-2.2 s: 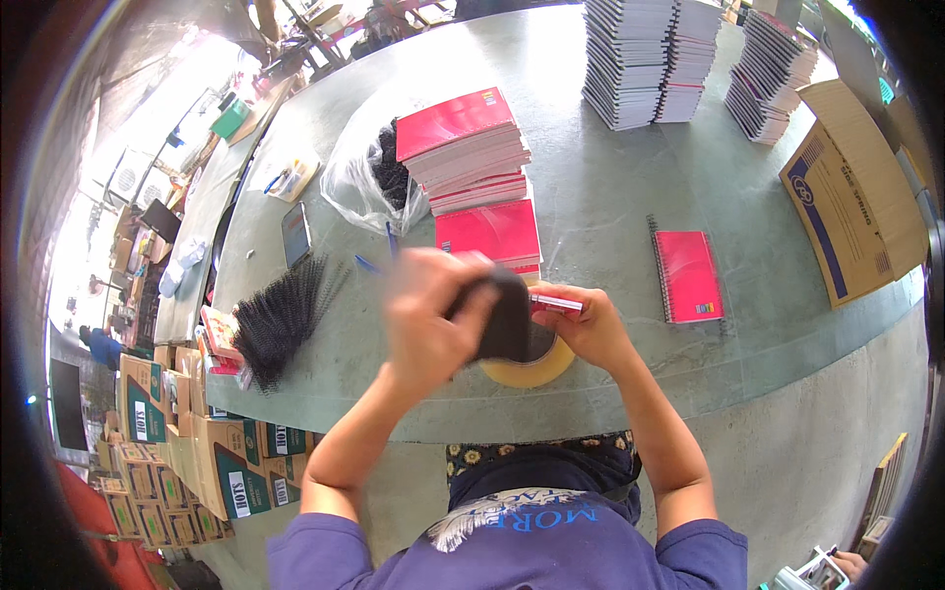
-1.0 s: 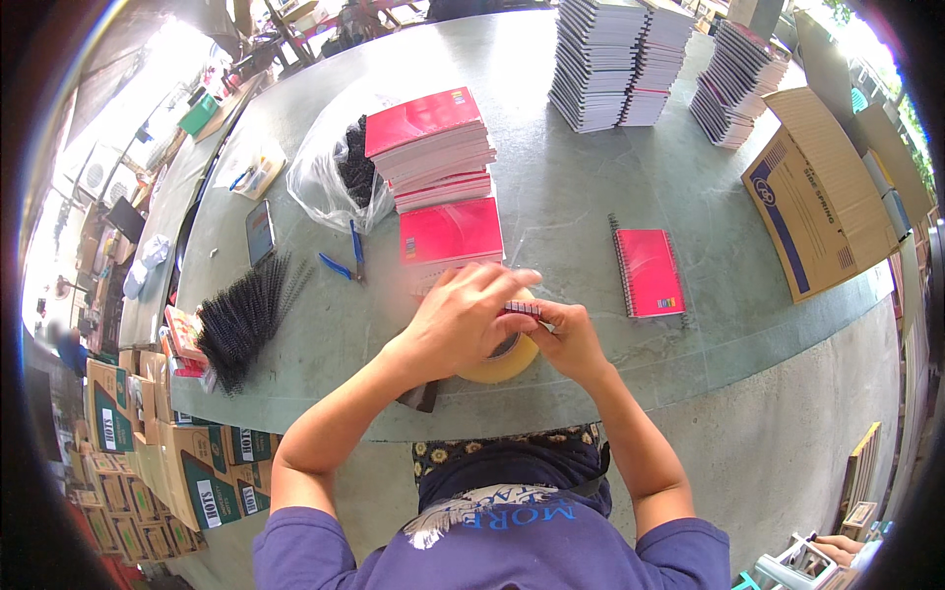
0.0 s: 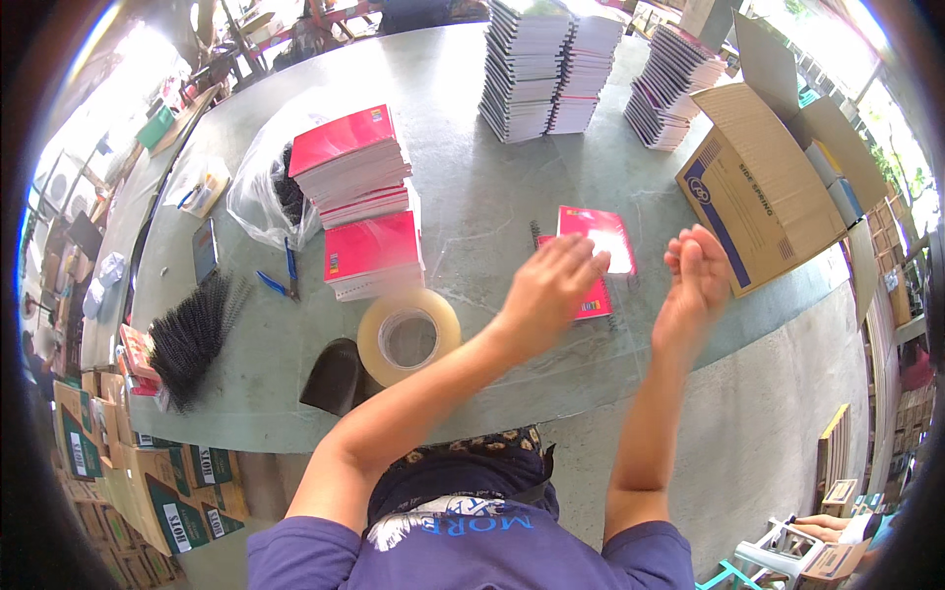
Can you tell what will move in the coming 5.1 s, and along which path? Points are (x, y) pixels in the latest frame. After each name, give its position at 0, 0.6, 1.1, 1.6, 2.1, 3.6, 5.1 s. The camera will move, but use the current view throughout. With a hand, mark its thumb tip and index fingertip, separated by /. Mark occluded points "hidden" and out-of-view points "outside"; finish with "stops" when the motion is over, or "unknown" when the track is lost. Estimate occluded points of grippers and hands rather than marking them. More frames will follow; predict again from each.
red notebook: (595, 242) (571, 275) stops
red notebook: (372, 245) (370, 247) (423, 288) (378, 314) (381, 309) (387, 309) (386, 325)
black spiral coil: hidden hidden hidden (242, 324) hidden hidden (307, 343)
left hand: (583, 278)/(598, 248) (358, 278)/(359, 252) (378, 345)/(384, 327) (244, 335)/(237, 337) (229, 302)/(227, 268) (319, 335)/(315, 299) (325, 333)/(321, 320)
right hand: (679, 240)/(678, 227) outside (444, 277)/(438, 262) (392, 313)/(381, 300) (381, 311)/(375, 301) (380, 308)/(373, 298) (365, 329)/(364, 314)

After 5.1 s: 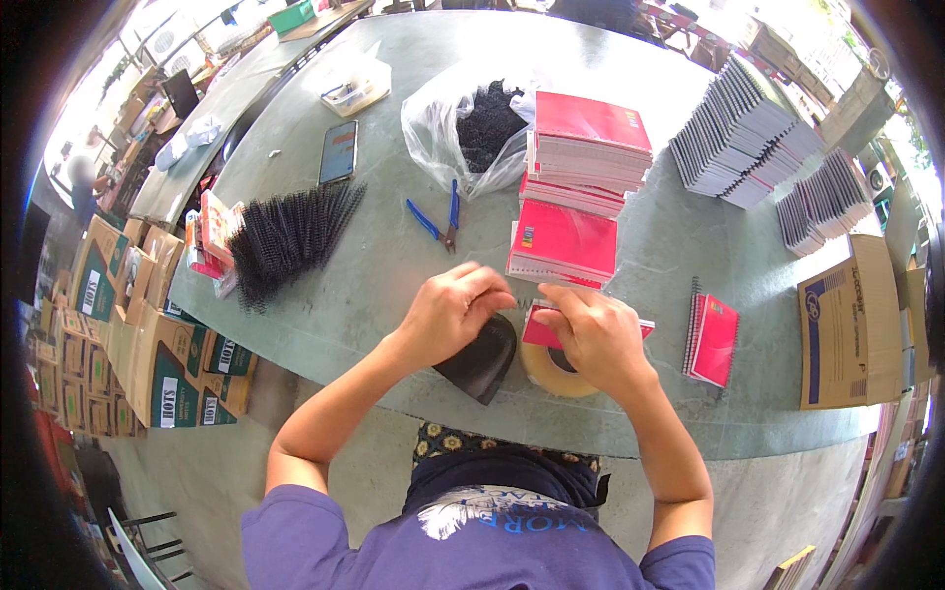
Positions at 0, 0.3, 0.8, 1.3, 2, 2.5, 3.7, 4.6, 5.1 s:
black rubber pad: (481, 361) (481, 361) (481, 361) (510, 303) (565, 293) (600, 286) (475, 360) stops
roll of clear packing tape: (565, 353) (565, 353) (578, 324) (575, 336) stops
red notebook: (579, 324) (580, 315) (578, 308) (581, 302) (590, 314) (600, 319) (584, 316) (716, 343) (716, 343)
red notebook: (565, 237) (565, 237) (565, 237) (565, 237) (565, 237) (565, 237) (565, 237) (557, 231) (633, 293)
black spiral coil: (480, 305) (481, 295) (456, 259) (501, 277) (565, 302) hidden (576, 303) (694, 328) (694, 328)
left hand: (507, 304)/(506, 289) (529, 304)/(521, 278) (577, 394)/(590, 370) (487, 298)/(485, 257) (540, 278)/(551, 251) (568, 259)/(578, 231) (628, 346)/(639, 336) (516, 263)/(527, 252) (493, 299)/(504, 287)
right hand: (551, 318)/(556, 302) (546, 317)/(553, 283) (612, 322)/(613, 307) (597, 309)/(595, 294) (595, 324)/(596, 307) (594, 331)/(592, 308) (613, 341)/(615, 323) (686, 341)/(688, 331) (641, 292)/(648, 269)

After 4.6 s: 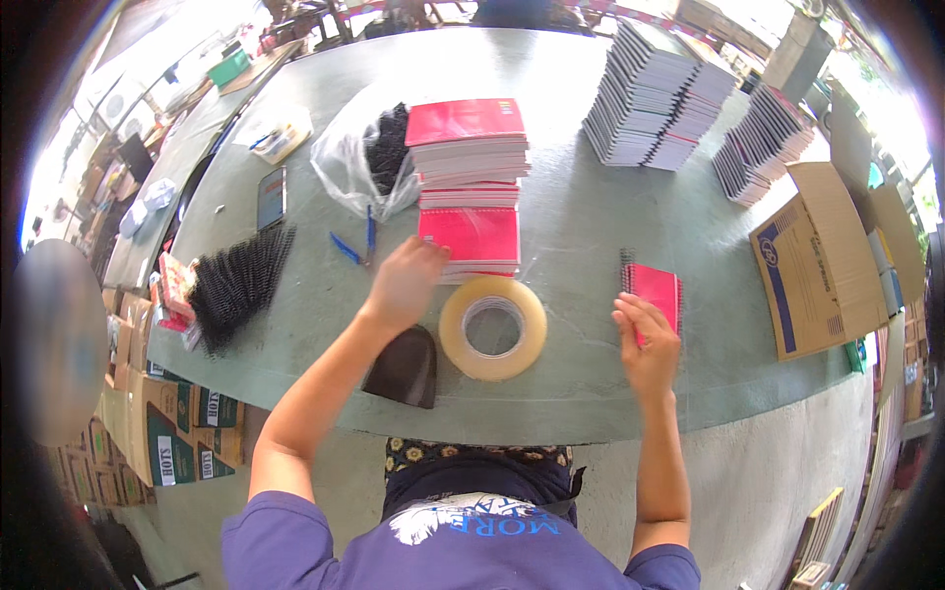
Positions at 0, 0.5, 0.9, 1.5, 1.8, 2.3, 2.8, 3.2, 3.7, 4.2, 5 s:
red notebook: (470, 235) (542, 279) (486, 300) (481, 307) (477, 303) (443, 296) (415, 297) (478, 306) (475, 310) stops
small bunch of black spiral coils: hidden hidden (306, 274) (330, 282) (332, 277) (313, 263) (305, 273) (298, 283) (294, 269) stops
black spiral coil: hidden hidden hidden hidden hidden hidden hidden hidden (344, 292) (342, 345) (353, 318)
left hand: (432, 272)/(441, 261) (411, 310)/(419, 297) (311, 303)/(303, 298) (335, 302)/(332, 292) (336, 300)/(332, 289) (291, 309)/(300, 282) (272, 269)/(274, 255) (327, 286)/(323, 263) (350, 287)/(360, 282) (336, 325)/(333, 307) (360, 319)/(369, 311)
right hand: (616, 316)/(617, 305) (540, 275)/(547, 251) (488, 303)/(492, 290) (483, 306)/(474, 296) (476, 302)/(472, 292) (444, 302)/(441, 297) (414, 301)/(411, 293) (465, 303)/(465, 293) (469, 308)/(462, 298) (464, 309)/(462, 301) (473, 310)/(461, 303)

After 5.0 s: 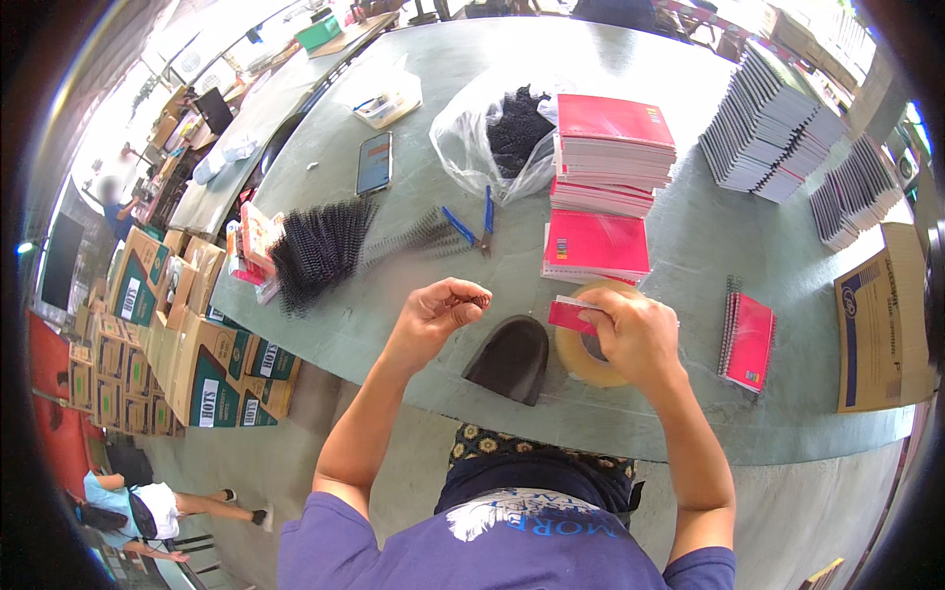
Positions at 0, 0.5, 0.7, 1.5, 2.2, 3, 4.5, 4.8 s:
red notebook: (591, 316) (591, 317) (588, 317) (595, 310) (595, 311) (595, 327) (602, 329) (616, 331)
black spiral coil: (470, 302) (468, 311) (428, 327) (483, 320) (493, 313) (505, 310) (506, 321) (508, 322)
left hand: (478, 305)/(487, 298) (481, 317)/(481, 294) (431, 311)/(412, 290) (539, 316)/(536, 299) (539, 307)/(546, 287) (535, 318)/(530, 302) (558, 310)/(546, 314) (516, 351)/(504, 311)
right hand: (597, 314)/(585, 304) (587, 315)/(583, 305) (589, 315)/(586, 305) (595, 311)/(581, 290) (598, 311)/(580, 291) (595, 322)/(580, 304) (601, 333)/(595, 314) (636, 342)/(636, 319)

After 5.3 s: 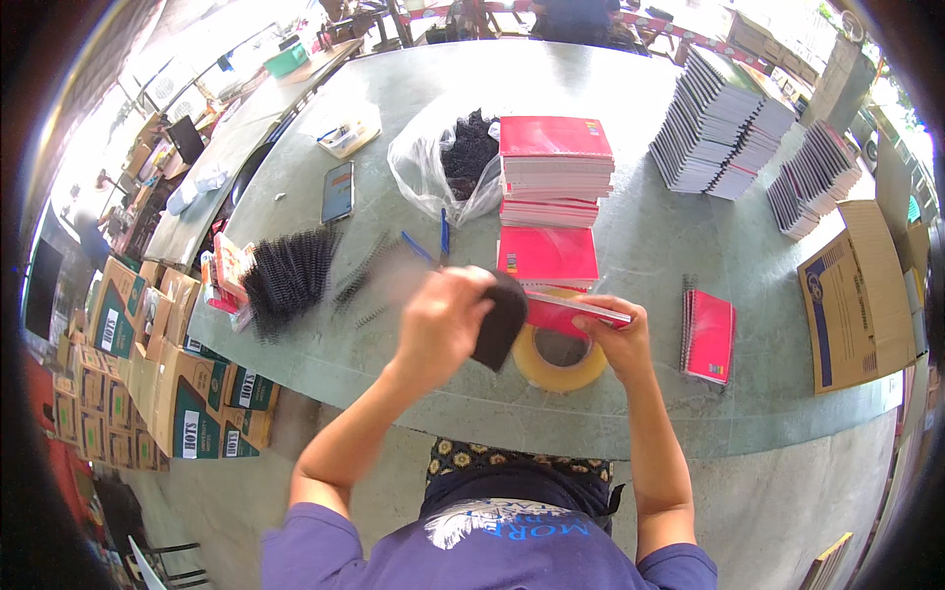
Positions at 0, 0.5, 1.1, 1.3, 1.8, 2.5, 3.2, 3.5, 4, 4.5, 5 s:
black rubber pad: (498, 319) (441, 287) (512, 328) (511, 305) (549, 330) (566, 314) (472, 382) stops
red notebook: (573, 313) (574, 309) (575, 325) (573, 324) (585, 333) (595, 336) (574, 328) (581, 336) (565, 331) (729, 303) (709, 333)
black spiral coil: (488, 307) (509, 280) (542, 312) (544, 313) (566, 325) (564, 321) (561, 317) (562, 325) (552, 320) (719, 298) (678, 317)
left hand: (487, 302)/(485, 281) (420, 264)/(398, 245) (500, 313)/(511, 294) (491, 289)/(497, 266) (538, 312)/(548, 296) (565, 306)/(572, 291) (512, 353)/(526, 332) (602, 353)/(611, 331) (601, 349)/(606, 340) (715, 313)/(726, 293) (695, 325)/(675, 305)
right hand: (574, 321)/(575, 300) (583, 312)/(583, 295) (571, 331)/(571, 315) (568, 334)/(568, 316) (564, 346)/(563, 325) (574, 348)/(566, 327) (587, 332)/(582, 310) (599, 355)/(598, 344) (598, 352)/(598, 338) (742, 316)/(743, 300) (719, 333)/(729, 311)

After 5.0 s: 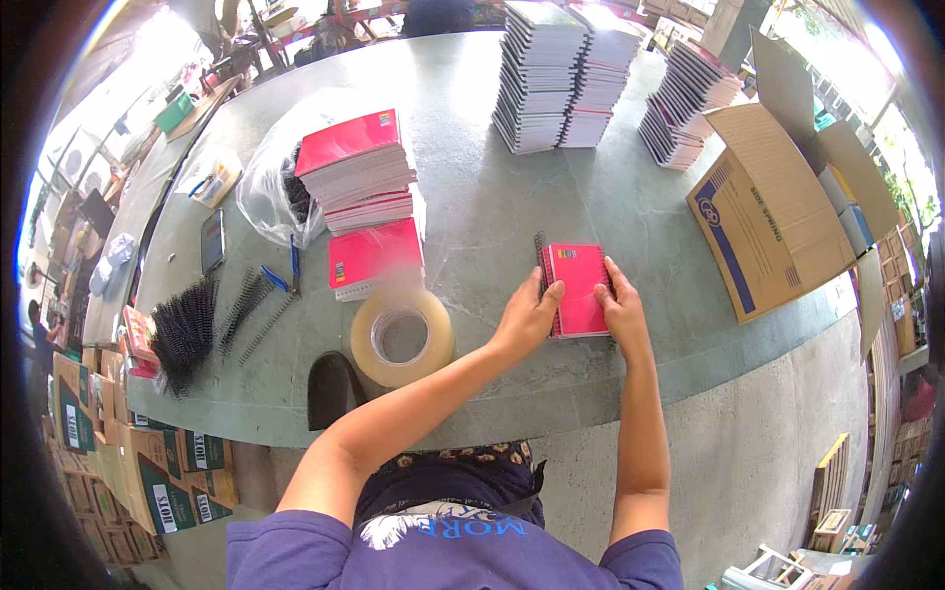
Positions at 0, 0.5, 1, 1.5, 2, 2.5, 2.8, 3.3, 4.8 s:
red notebook: (375, 254) (375, 253) (395, 291) (368, 316) (358, 320) (348, 327) (369, 320) (396, 290) (403, 314)
black spiral coil: (269, 324) (269, 324) (272, 329) (275, 334) (292, 342) (298, 346) hidden hidden (307, 330)
left hand: (561, 285)/(540, 269) (367, 287)/(372, 266) (358, 327)/(355, 308) (290, 332)/(295, 324) (328, 332)/(329, 323) (334, 342)/(333, 324) (352, 327)/(351, 320) (356, 298)/(349, 290) (338, 327)/(329, 306)
right hand: (599, 286)/(609, 260) (613, 268)/(626, 240) (412, 282)/(415, 263) (379, 316)/(392, 304) (367, 314)/(362, 301) (365, 329)/(360, 319) (381, 304)/(381, 287) (410, 294)/(420, 271) (431, 313)/(434, 296)

